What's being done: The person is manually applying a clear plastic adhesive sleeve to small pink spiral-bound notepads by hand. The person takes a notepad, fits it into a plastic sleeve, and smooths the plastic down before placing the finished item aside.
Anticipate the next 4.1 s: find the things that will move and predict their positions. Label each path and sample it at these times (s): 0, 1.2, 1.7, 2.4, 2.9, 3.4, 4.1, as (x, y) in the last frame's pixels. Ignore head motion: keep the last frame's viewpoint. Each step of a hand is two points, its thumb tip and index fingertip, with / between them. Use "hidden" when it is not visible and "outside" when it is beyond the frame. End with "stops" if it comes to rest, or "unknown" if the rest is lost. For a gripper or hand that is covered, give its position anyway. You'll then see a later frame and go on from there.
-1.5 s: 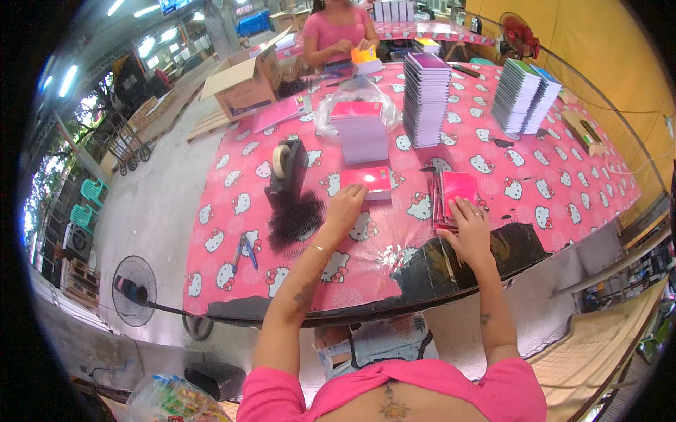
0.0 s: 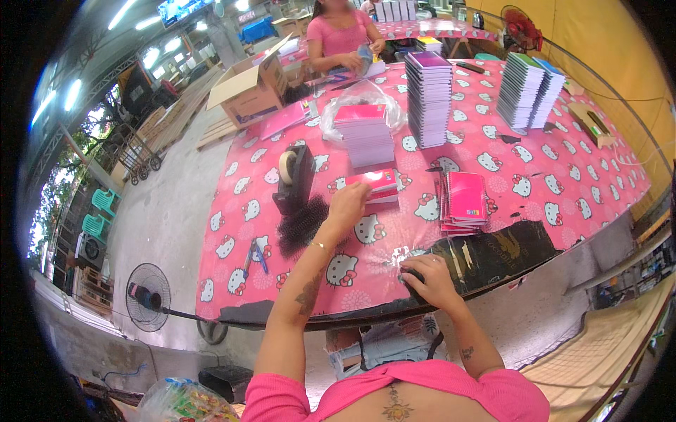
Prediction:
small pink notepad: (372, 183) (402, 265) (400, 265) (398, 268) (394, 273) (396, 271) (386, 283)
black spiral binding coil: hidden hidden (346, 258) (347, 260) (349, 264) (353, 257) (349, 271)
left hand: (366, 193)/(366, 188) (344, 247)/(338, 237) (363, 266)/(363, 259) (369, 267)/(369, 256) (372, 272)/(369, 259) (389, 289)/(369, 256) (385, 279)/(359, 242)
right hand: (406, 276)/(406, 266) (412, 268)/(410, 258) (410, 270)/(407, 260) (410, 273)/(406, 265) (407, 275)/(402, 267) (403, 270)/(402, 259) (389, 283)/(383, 270)

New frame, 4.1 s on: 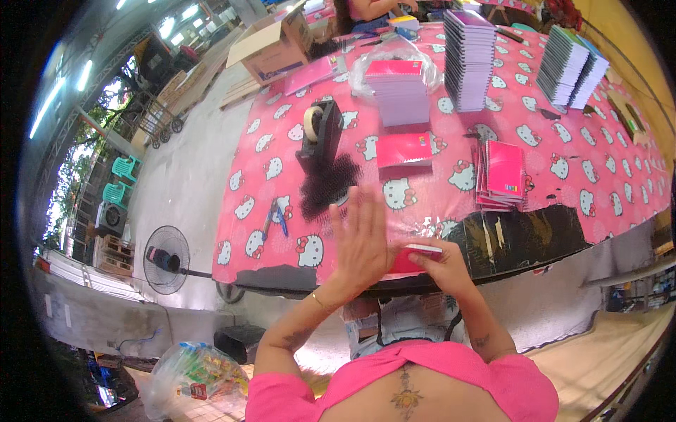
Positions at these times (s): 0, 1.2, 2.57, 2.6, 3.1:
small pink notepad: (410, 257) (401, 252) (398, 247) (398, 245) (392, 248)
black spiral binding coil: (372, 242) (382, 242) (387, 234) (386, 232) (380, 237)
left hand: (409, 252)/(384, 210) (418, 268)/(400, 227) (424, 269)/(409, 227) (423, 275)/(409, 234) (419, 277)/(407, 238)

